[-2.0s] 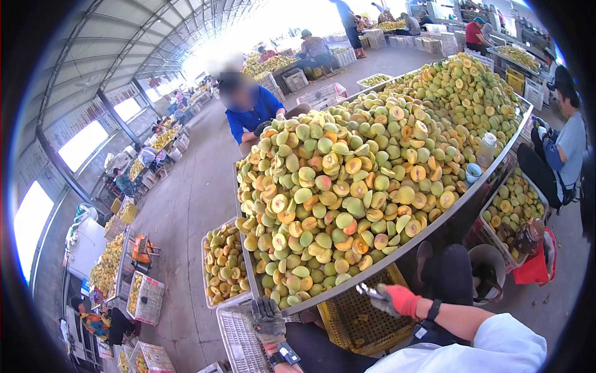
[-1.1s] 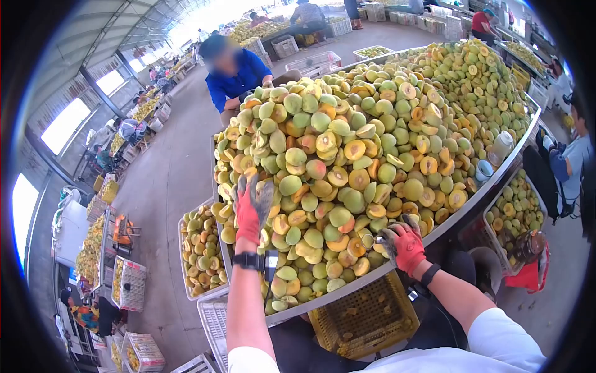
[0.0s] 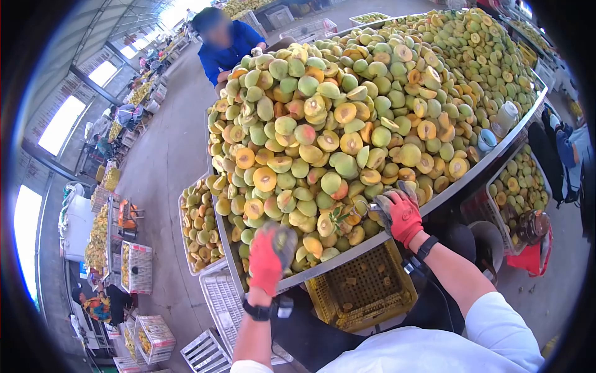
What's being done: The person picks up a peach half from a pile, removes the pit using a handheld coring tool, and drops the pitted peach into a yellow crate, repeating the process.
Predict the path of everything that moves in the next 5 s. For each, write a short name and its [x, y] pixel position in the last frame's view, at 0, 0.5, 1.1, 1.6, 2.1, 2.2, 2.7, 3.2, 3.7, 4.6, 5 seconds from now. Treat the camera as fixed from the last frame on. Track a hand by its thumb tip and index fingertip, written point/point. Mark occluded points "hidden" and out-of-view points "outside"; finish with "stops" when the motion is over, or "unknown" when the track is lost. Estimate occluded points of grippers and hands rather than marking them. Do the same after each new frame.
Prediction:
metal loop coring tool: [374, 207] [374, 207] [375, 207] [373, 205] [334, 302] [334, 301] [335, 309] [332, 317] [332, 319] [327, 318] [325, 319]
round yellow peach half: hidden hidden [299, 171] [276, 295] [311, 304] [315, 305] [318, 309] [314, 311] [316, 304] [311, 310] [310, 308]
left hand: [289, 242]/[280, 230] [266, 175]/[254, 163] [298, 179]/[284, 165] [249, 281]/[283, 273] [278, 298]/[308, 284] [282, 299]/[309, 284] [284, 306]/[313, 291] [283, 318]/[311, 294] [285, 304]/[311, 290] [272, 303]/[315, 293] [275, 302]/[310, 293]
right hand: [385, 212]/[381, 199] [384, 212]/[380, 199] [383, 212]/[381, 200] [384, 211]/[380, 199] [346, 318]/[341, 304] [353, 316]/[346, 303] [353, 318]/[352, 308] [343, 322]/[343, 331] [340, 318]/[345, 335] [333, 319]/[333, 333] [330, 327]/[330, 328]

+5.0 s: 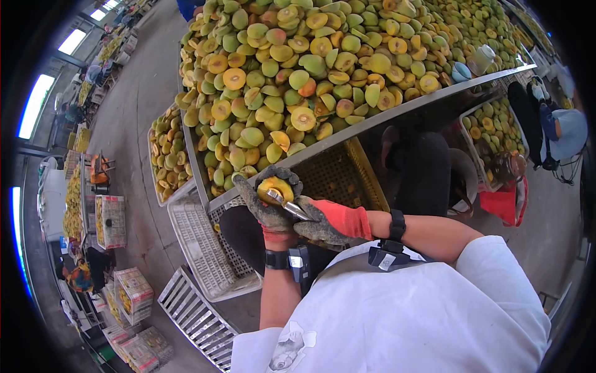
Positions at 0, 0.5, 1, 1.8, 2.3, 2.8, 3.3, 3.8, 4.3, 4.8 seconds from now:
metal loop coring tool: [292, 208] [326, 195] [319, 185] [335, 164] [325, 194] [347, 181] [338, 184] [335, 166] [312, 194] [308, 202]
round yellow peach half: [275, 191] [261, 187] [199, 218] [300, 200] [302, 202] [255, 217] hidden hidden hidden hidden
orange peach half: [280, 140] [280, 140] [280, 140] [280, 140] [280, 140] [280, 140] [273, 153] [263, 171] [289, 191] [287, 192]
left hand: [237, 185]/[275, 172] [228, 187]/[252, 169] [171, 226]/[190, 200] [302, 200]/[297, 187] [301, 201]/[293, 193] [254, 217]/[238, 208] [269, 150]/[278, 125] [236, 157]/[266, 145] [254, 177]/[281, 167] [250, 186]/[278, 173]
right hand: [298, 217]/[299, 222] [336, 200]/[336, 206] [324, 195]/[321, 203] [335, 177]/[335, 181] [338, 206]/[335, 200] [351, 176]/[342, 185] [351, 180]/[339, 191] [344, 185]/[337, 179] [328, 208]/[323, 198] [319, 209]/[319, 215]

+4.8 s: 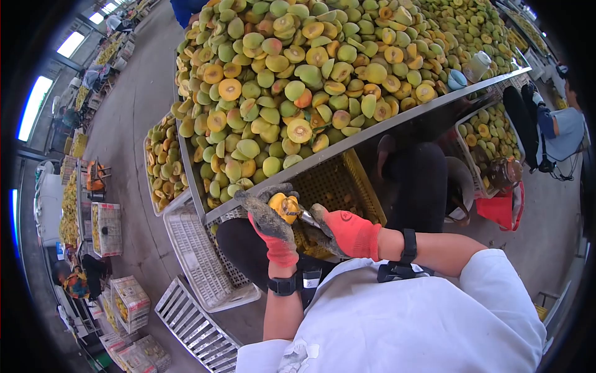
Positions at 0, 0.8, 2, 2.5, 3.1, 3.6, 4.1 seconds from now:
metal loop coring tool: [304, 216] [302, 221] [318, 203] [336, 196] [349, 195] [317, 189] [307, 210]
oval yellow peach half: hidden hidden hidden hidden [246, 143] [272, 196] [287, 210]
left hand: [247, 201]/[275, 188] [239, 197]/[283, 188] [291, 212]/[279, 198] [187, 231]/[173, 224] [249, 148]/[241, 136] [234, 185]/[273, 169] [246, 200]/[276, 189]
right hand: [316, 223]/[316, 228] [310, 242]/[301, 239] [329, 208]/[326, 214] [349, 190]/[336, 195] [358, 195]/[350, 198] [324, 213]/[321, 196] [325, 223]/[320, 211]

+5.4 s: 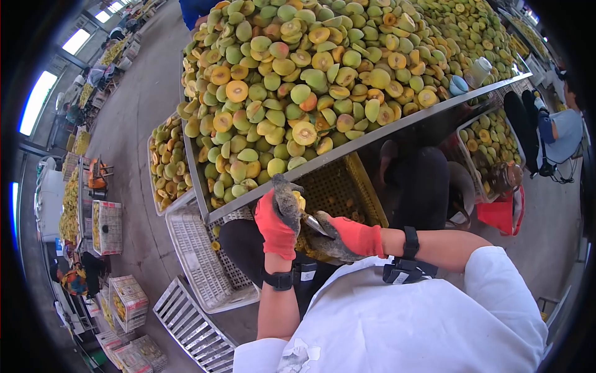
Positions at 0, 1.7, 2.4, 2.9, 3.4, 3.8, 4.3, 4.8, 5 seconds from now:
metal loop coring tool: [312, 222] [315, 202] [315, 205] [340, 203] [345, 200] [359, 195] [329, 191] [344, 187] [346, 182]
oval yellow peach half: [297, 200] [286, 192] [293, 208] [240, 224] hidden hidden hidden hidden hidden
yellow-green peach half: [304, 133] [304, 133] [304, 133] [304, 133] [304, 133] [299, 143] [310, 206] [315, 217] [300, 214]
left hand: [283, 185]/[294, 192] [264, 196]/[271, 181] [277, 204]/[276, 186] [218, 225]/[219, 206] [300, 141]/[282, 125] [303, 154]/[291, 134] [321, 219]/[308, 188] [328, 219]/[313, 199] [314, 218]/[297, 197]
right hand: [318, 215]/[311, 236] [324, 221]/[321, 213] [329, 202]/[314, 217] [351, 200]/[340, 209] [358, 195]/[346, 206] [365, 198]/[358, 199] [325, 209]/[322, 193] [344, 195]/[345, 197] [337, 200]/[336, 197]

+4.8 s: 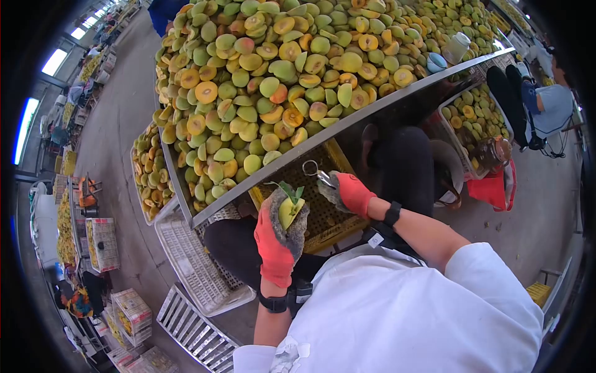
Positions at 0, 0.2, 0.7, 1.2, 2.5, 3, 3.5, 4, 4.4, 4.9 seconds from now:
metal loop coring tool: [322, 176] [320, 172] [298, 222] [292, 205] [286, 231] [283, 229] [284, 221] [282, 225] [281, 229] [285, 230]
yellow-green peach half: [290, 212] [275, 209] [263, 208] [259, 218] [258, 220] [257, 216] [261, 207] [263, 214] [261, 218] [269, 217]
left hand: [303, 212]/[286, 193] [289, 212]/[270, 193] [278, 210]/[260, 193] [235, 208]/[247, 201] [226, 223]/[257, 200] [231, 212]/[253, 195] [247, 207]/[253, 191] [224, 194]/[272, 195] [219, 209]/[261, 196] [230, 203]/[265, 194]
right hand: [322, 185]/[324, 187] [312, 191]/[312, 188] [294, 237]/[291, 231] [304, 218]/[299, 211] [291, 232]/[291, 249] [287, 236]/[283, 244] [291, 211]/[283, 234] [289, 251]/[285, 243] [288, 246]/[287, 249] [288, 245]/[293, 248]

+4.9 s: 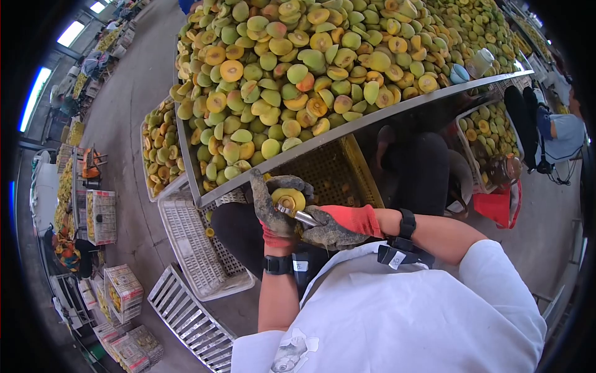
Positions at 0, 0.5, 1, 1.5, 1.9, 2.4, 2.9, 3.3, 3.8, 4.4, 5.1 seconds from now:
metal loop coring tool: [303, 217] [301, 216] [311, 195] [333, 181] [347, 182] [353, 183] [302, 189] [307, 200] [305, 208] [300, 210] [313, 225]
yellow-green peach half: [288, 201] [288, 195] [281, 201] [293, 212] hidden hidden hidden hidden hidden hidden hidden
green-skinned peach half: [271, 148] [271, 148] [271, 148] [271, 148] [271, 148] [260, 139] [279, 182] [284, 196] [282, 192] [280, 194] [272, 183]
left hand: [249, 184]/[286, 178] [254, 188]/[287, 176] [242, 191]/[272, 184] [250, 195]/[282, 194] [167, 209]/[166, 202] [267, 140]/[262, 138] [238, 169]/[279, 165] [243, 178]/[284, 179] [243, 188]/[283, 180] [244, 184]/[284, 181] [242, 171]/[277, 168]
right hand: [305, 233]/[308, 236] [310, 226]/[303, 222] [327, 185]/[318, 196] [342, 180]/[342, 193] [358, 177]/[345, 188] [360, 183]/[351, 189] [318, 206]/[314, 196] [328, 211]/[323, 198] [313, 204]/[307, 221] [308, 232]/[305, 230] [318, 227]/[314, 222]

